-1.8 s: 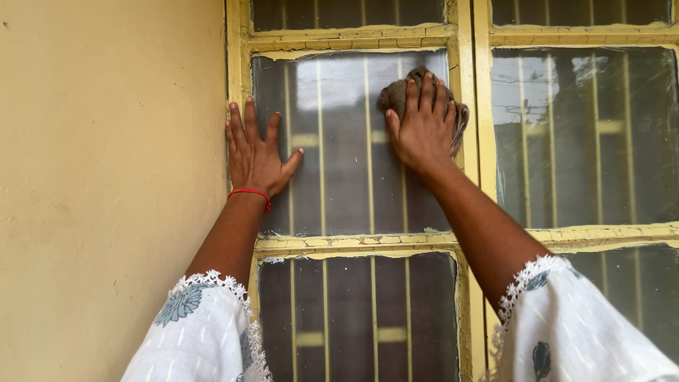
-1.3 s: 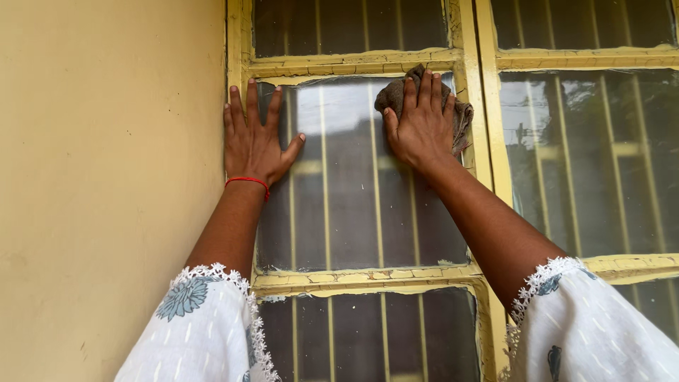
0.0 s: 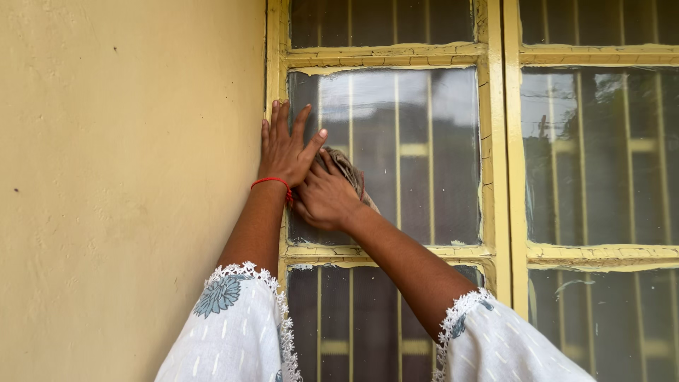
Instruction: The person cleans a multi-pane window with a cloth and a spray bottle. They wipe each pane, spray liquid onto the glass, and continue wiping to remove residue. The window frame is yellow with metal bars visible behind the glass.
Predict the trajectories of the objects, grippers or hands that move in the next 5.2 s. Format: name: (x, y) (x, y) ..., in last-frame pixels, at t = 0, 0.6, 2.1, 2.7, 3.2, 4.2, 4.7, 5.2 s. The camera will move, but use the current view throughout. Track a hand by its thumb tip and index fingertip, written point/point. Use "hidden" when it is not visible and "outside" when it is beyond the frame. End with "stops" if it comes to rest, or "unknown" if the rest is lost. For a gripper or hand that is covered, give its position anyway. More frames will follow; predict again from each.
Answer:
brown-gray cleaning cloth: (339, 178) (362, 156) (350, 225) (541, 172) (557, 98) (649, 151) (629, 88) (558, 91)
left hand: (325, 133)/(306, 105) (325, 156)/(310, 125) (339, 178)/(310, 148) (489, 146)/(462, 113) (500, 150)/(476, 109) (528, 151)/(519, 105) (531, 148)/(521, 99) (527, 149)/(516, 101)
right hand: (289, 202)/(288, 173) (329, 183)/(322, 147) (316, 254)/(307, 219) (503, 188)/(507, 149) (520, 112)/(528, 75) (617, 175)/(612, 136) (589, 95)/(611, 62) (523, 110)/(529, 69)

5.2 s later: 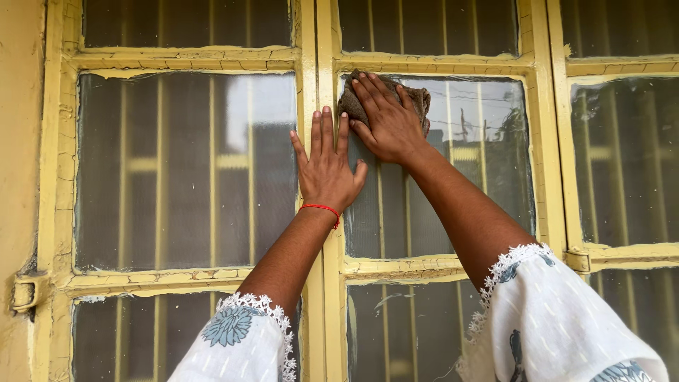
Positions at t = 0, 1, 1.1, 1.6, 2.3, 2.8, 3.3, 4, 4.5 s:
brown-gray cleaning cloth: (384, 104) (517, 114) (520, 123) (531, 189) (435, 135) (390, 185) (409, 248) (441, 149) (411, 229)
left hand: (360, 162)/(340, 113) (361, 143)/(344, 105) (362, 149)/(345, 111) (363, 171)/(347, 134) (367, 177)/(352, 137) (368, 177)/(350, 135) (366, 187)/(357, 151) stops
right hand: (353, 123)/(357, 81) (486, 120)/(512, 91) (488, 127)/(513, 97) (495, 193)/(517, 161) (399, 148)/(413, 109) (355, 208)/(349, 168) (385, 286)/(364, 253) (406, 164)/(414, 124) (390, 262)/(368, 226)

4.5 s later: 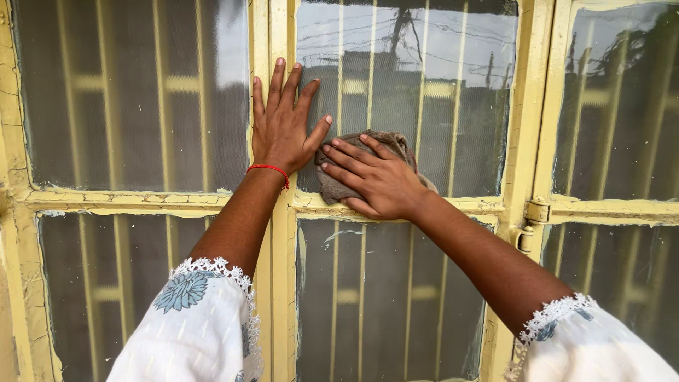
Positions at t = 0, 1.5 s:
brown-gray cleaning cloth: (369, 168) (342, 218)
left hand: (328, 117)/(315, 81) (307, 198)/(300, 158)
right hand: (344, 199)/(326, 162) (306, 240)/(305, 196)

